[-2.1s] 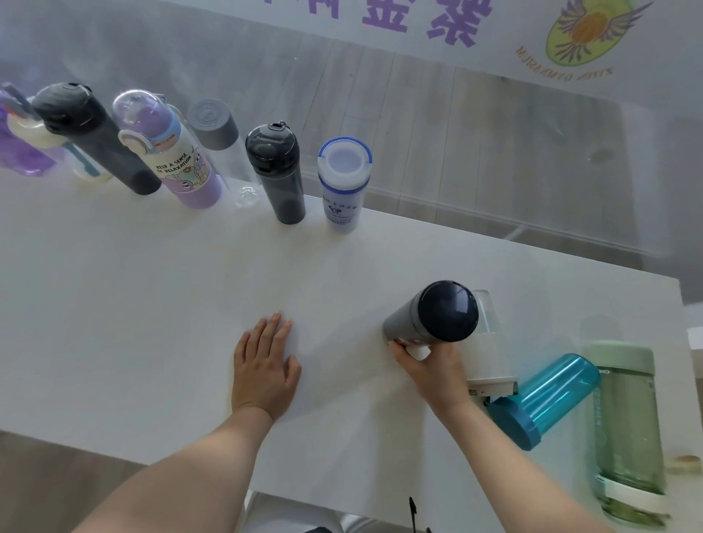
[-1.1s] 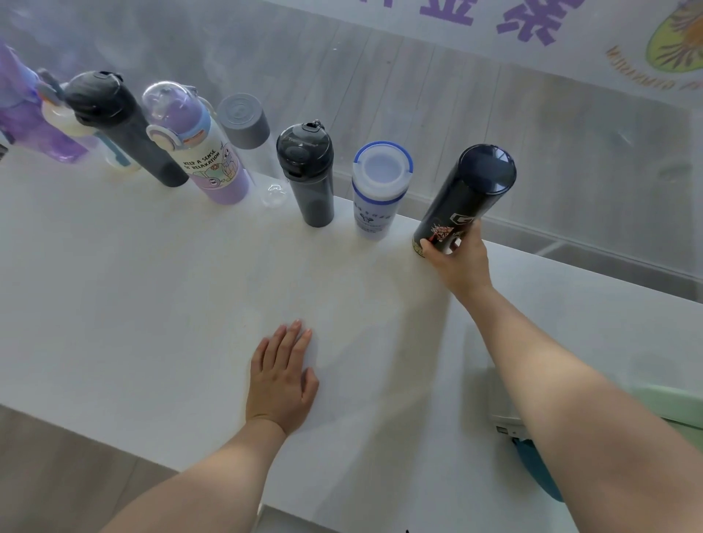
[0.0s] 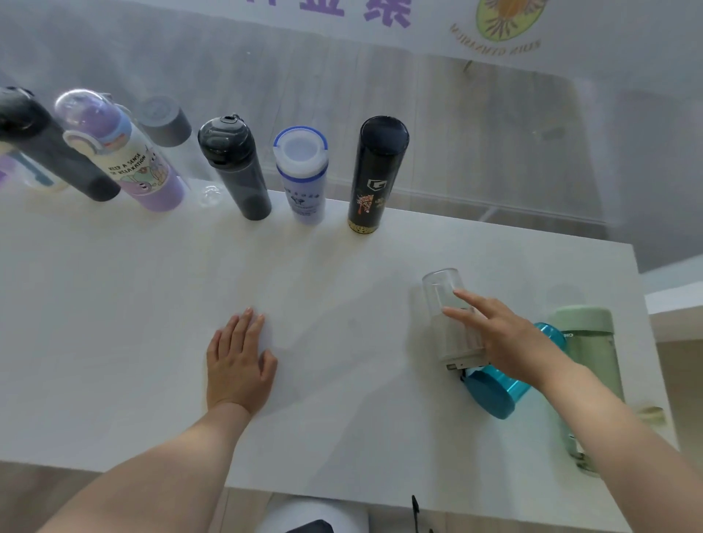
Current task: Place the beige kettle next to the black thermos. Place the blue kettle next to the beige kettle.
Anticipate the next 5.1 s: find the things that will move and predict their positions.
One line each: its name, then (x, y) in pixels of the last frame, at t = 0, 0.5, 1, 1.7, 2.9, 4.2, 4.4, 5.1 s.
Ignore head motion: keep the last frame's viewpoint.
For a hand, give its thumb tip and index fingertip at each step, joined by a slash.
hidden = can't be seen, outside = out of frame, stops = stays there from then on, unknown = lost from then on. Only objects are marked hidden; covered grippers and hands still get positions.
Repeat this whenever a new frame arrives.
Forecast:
beige and clear bottle: (454, 320) (435, 321) (413, 315) (435, 307) (433, 193) (429, 202) stops
teal blue bottle with strap: (512, 373) (512, 373) (512, 373) (512, 373) (512, 373) (512, 373) (512, 373) (565, 378)
left hand: (265, 354)/(259, 321) (265, 354)/(259, 321) (265, 353)/(259, 320) (266, 353)/(259, 321) (264, 352)/(258, 320) (268, 350)/(257, 320) (292, 346)/(274, 318) (386, 364)/(371, 329)
right hand: (497, 340)/(447, 310) (476, 339)/(425, 302) (417, 352)/(409, 292) (402, 333)/(447, 293) (406, 222)/(437, 200) (534, 368)/(511, 335) (552, 400)/(517, 350) (529, 393)/(504, 351)

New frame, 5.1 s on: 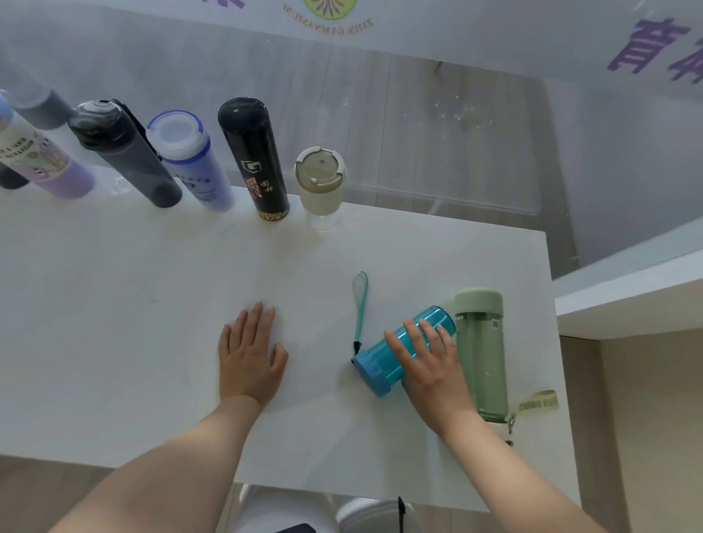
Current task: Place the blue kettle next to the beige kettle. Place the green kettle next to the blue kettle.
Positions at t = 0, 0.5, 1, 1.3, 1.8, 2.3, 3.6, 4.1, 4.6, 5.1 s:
teal blue bottle with strap: (404, 351) (400, 344) (400, 297) (388, 233) (384, 194) stops
translucent green bottle: (482, 360) (482, 360) (482, 360) (482, 360) (482, 360) (482, 360) (482, 360) (457, 358) (452, 366) (491, 383)
left hand: (277, 347)/(270, 313) (276, 347)/(269, 313) (276, 348)/(269, 314) (276, 348)/(269, 314) (276, 348)/(270, 316) (276, 348)/(270, 315) (278, 347)/(269, 314) (285, 348)/(269, 311) (427, 409)/(408, 341) (487, 407)/(509, 325)
right hand: (419, 375)/(394, 334) (382, 364)/(406, 319) (374, 315)/(395, 287) (365, 251)/(396, 225) (363, 212)/(393, 194) (362, 208)/(394, 191) (536, 381)/(466, 352) (458, 409)/(445, 343) (419, 384)/(459, 329) (471, 394)/(489, 351)

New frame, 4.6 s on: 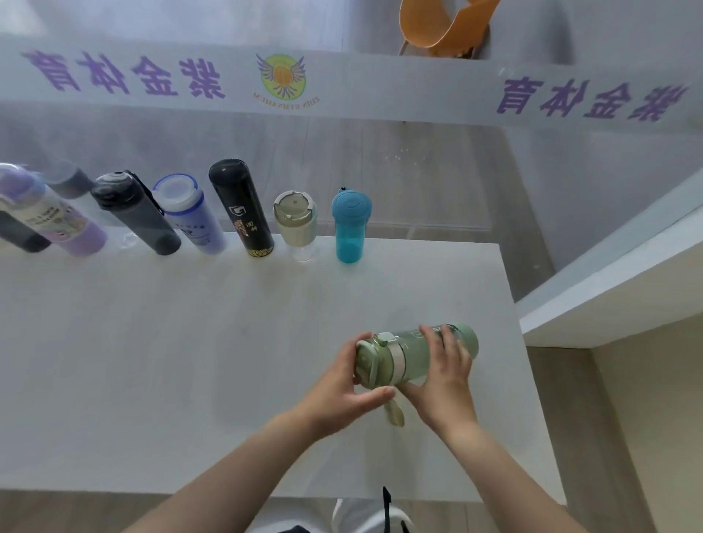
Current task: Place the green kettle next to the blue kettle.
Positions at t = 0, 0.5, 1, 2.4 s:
translucent green bottle: (415, 354) (428, 348) (424, 346) (430, 220)
left hand: (393, 389)/(376, 337) (433, 372)/(442, 304) (419, 363)/(447, 300) (314, 379)/(306, 315)
right hand: (393, 378)/(423, 326) (435, 378)/(446, 339) (396, 375)/(425, 336) (402, 234)/(442, 217)

